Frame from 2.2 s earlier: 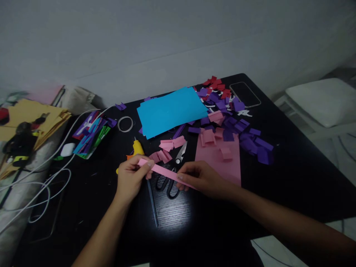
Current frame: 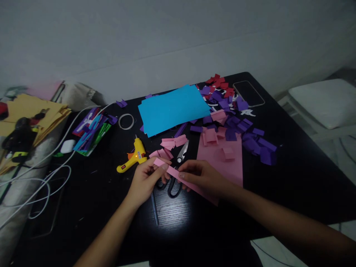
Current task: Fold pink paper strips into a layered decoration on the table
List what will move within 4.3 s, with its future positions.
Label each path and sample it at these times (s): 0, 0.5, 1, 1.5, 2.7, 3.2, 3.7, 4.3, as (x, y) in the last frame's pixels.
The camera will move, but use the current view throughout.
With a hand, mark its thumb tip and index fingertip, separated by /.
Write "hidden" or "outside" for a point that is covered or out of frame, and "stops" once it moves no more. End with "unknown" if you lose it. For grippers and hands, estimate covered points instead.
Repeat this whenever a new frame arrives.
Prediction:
pink paper strip: (185, 180) (185, 180) (185, 181) (185, 181) (175, 176) (171, 175) (168, 173) (162, 171)
left hand: (180, 167)/(183, 169) (189, 172)/(186, 185) (189, 173)/(183, 186) (187, 172)/(183, 185) (187, 174)/(186, 177) (185, 173)/(184, 177) (184, 173)/(183, 177) (182, 172)/(181, 177)
right hand: (189, 179)/(189, 180) (188, 178)/(190, 185) (190, 172)/(190, 192) (189, 174)/(187, 193) (186, 181)/(182, 192) (186, 183)/(182, 193) stops

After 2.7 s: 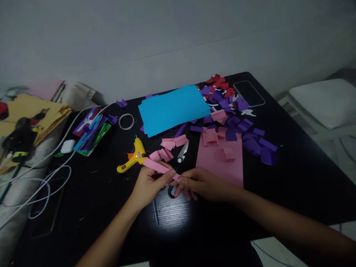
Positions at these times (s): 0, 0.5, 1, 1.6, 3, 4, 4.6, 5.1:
pink paper strip: (175, 177) (171, 175) (168, 173) (162, 171) (149, 162) (174, 163) (170, 164) (174, 168)
left hand: (187, 174)/(186, 177) (185, 173)/(184, 177) (184, 173)/(183, 177) (182, 172)/(181, 177) (164, 160)/(166, 166) (186, 170)/(186, 172) (184, 169)/(183, 173) (187, 171)/(183, 177)
right hand: (187, 181)/(182, 192) (186, 183)/(182, 194) (187, 182)/(182, 193) (188, 182)/(183, 195) (189, 180)/(182, 191) (193, 179)/(186, 171) (190, 183)/(181, 176) (189, 180)/(190, 178)

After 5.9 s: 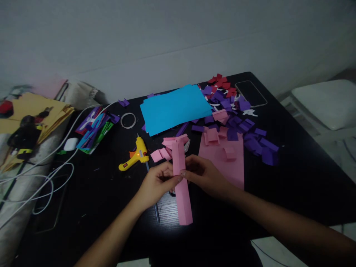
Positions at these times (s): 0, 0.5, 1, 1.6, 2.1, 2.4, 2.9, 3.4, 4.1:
pink paper strip: (181, 180) (183, 177) (182, 169) (179, 170) (180, 167) (180, 167) (181, 168) (181, 169) (177, 163)
left hand: (196, 179)/(190, 181) (188, 175)/(190, 168) (196, 185)/(195, 160) (191, 179)/(195, 166) (190, 176)/(190, 166) (188, 176)/(190, 168) (189, 176)/(192, 170) (189, 176)/(192, 173) (175, 166)/(174, 164)
right hand: (192, 176)/(193, 172) (195, 171)/(197, 167) (196, 169)/(203, 162) (192, 182)/(193, 163) (193, 175)/(194, 167) (193, 174)/(192, 164) (195, 173)/(193, 170) (195, 173)/(193, 172) (197, 167)/(197, 165)

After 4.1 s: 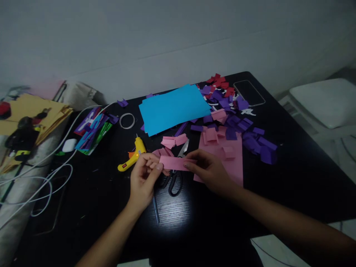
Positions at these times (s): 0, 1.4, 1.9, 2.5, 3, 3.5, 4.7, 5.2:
pink paper strip: (176, 163) (175, 162) (176, 162) (178, 169) (180, 183) (180, 178) (183, 182) (181, 182)
left hand: (174, 166)/(173, 164) (172, 162)/(179, 167) (174, 163)/(178, 164) (178, 163)/(179, 165) (187, 171)/(186, 167) (186, 171)/(184, 163) (190, 174)/(188, 183) (187, 171)/(188, 178)
right hand: (196, 166)/(196, 164) (197, 161)/(197, 161) (198, 161)/(198, 162) (191, 171)/(194, 174) (188, 184)/(198, 189) (189, 178)/(196, 182) (193, 170)/(196, 171) (193, 176)/(191, 167)

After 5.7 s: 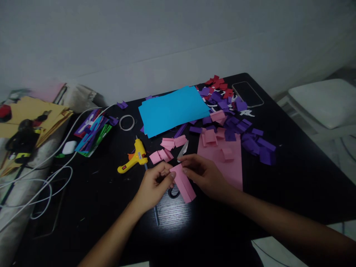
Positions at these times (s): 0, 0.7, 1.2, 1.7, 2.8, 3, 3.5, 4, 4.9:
pink paper strip: (183, 183) (182, 176) (181, 177) (180, 180) (185, 195) stops
left hand: (188, 175)/(188, 180) (188, 173)/(187, 176) (187, 173)/(185, 172) (187, 174)/(186, 169) (191, 179)/(192, 178) stops
right hand: (195, 173)/(190, 164) (191, 180)/(186, 168) (192, 176)/(188, 169) (190, 183)/(184, 164) (192, 174)/(192, 175) (192, 175)/(192, 175) (192, 176)/(191, 174) stops

